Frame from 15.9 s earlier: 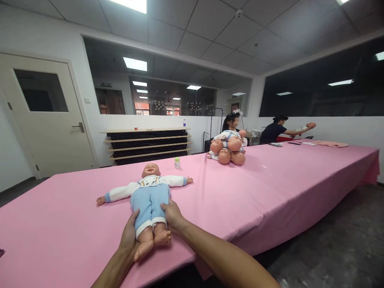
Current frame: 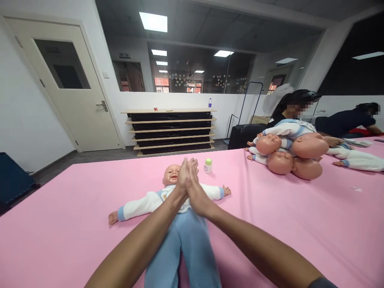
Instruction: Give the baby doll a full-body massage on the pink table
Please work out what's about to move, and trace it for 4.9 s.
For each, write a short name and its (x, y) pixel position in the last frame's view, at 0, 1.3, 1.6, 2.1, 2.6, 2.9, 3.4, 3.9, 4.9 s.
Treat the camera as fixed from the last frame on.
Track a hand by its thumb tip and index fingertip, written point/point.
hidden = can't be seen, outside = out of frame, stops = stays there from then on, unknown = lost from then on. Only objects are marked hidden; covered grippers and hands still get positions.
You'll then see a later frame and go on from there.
left hand: (186, 159)/(197, 158) (182, 208)/(185, 195) (178, 206)/(179, 194) (179, 204)/(184, 195) (168, 205)/(169, 190) (177, 209)/(185, 198) (164, 203)/(159, 190) (174, 208)/(178, 196) (178, 217)/(182, 200)
right hand: (190, 173)/(193, 161) (170, 208)/(163, 196) (181, 204)/(180, 192) (169, 210)/(163, 207) (173, 207)/(170, 194) (185, 202)/(185, 190) (171, 210)/(165, 209) (181, 203)/(182, 188) (177, 205)/(177, 191)

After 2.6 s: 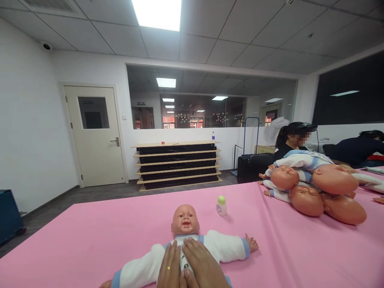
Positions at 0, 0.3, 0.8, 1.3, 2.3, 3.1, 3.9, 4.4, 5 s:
left hand: (180, 268)/(182, 244) (192, 276)/(202, 257) (174, 265)/(169, 243) (188, 275)/(194, 254) outside/(198, 260) outside/(194, 253) (179, 266)/(172, 239) (190, 275)/(196, 249) (187, 277)/(181, 242)
right hand: (186, 272)/(181, 249) (199, 262)/(198, 242) (184, 278)/(175, 277) (194, 265)/(195, 240) (191, 269)/(190, 244) (186, 277)/(182, 248) outside/(176, 264) (198, 262)/(201, 238) (188, 268)/(190, 241)

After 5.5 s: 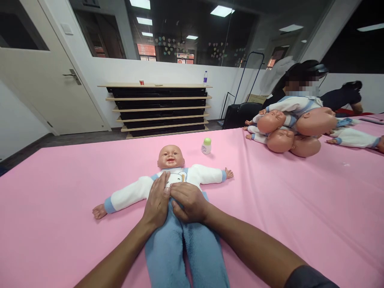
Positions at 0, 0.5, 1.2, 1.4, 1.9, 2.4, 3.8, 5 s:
left hand: (168, 188)/(168, 173) (171, 198)/(163, 175) (169, 190)/(164, 172) (174, 197)/(167, 175) (170, 192)/(174, 178) (172, 196)/(172, 178) (163, 188)/(161, 172) (173, 197)/(179, 180)
right hand: (173, 204)/(163, 193) (172, 193)/(173, 174) (174, 193)/(167, 184) (178, 185)/(179, 173) (173, 201)/(167, 197) (177, 187)/(178, 174) (171, 199)/(162, 188) (181, 186)/(180, 172)

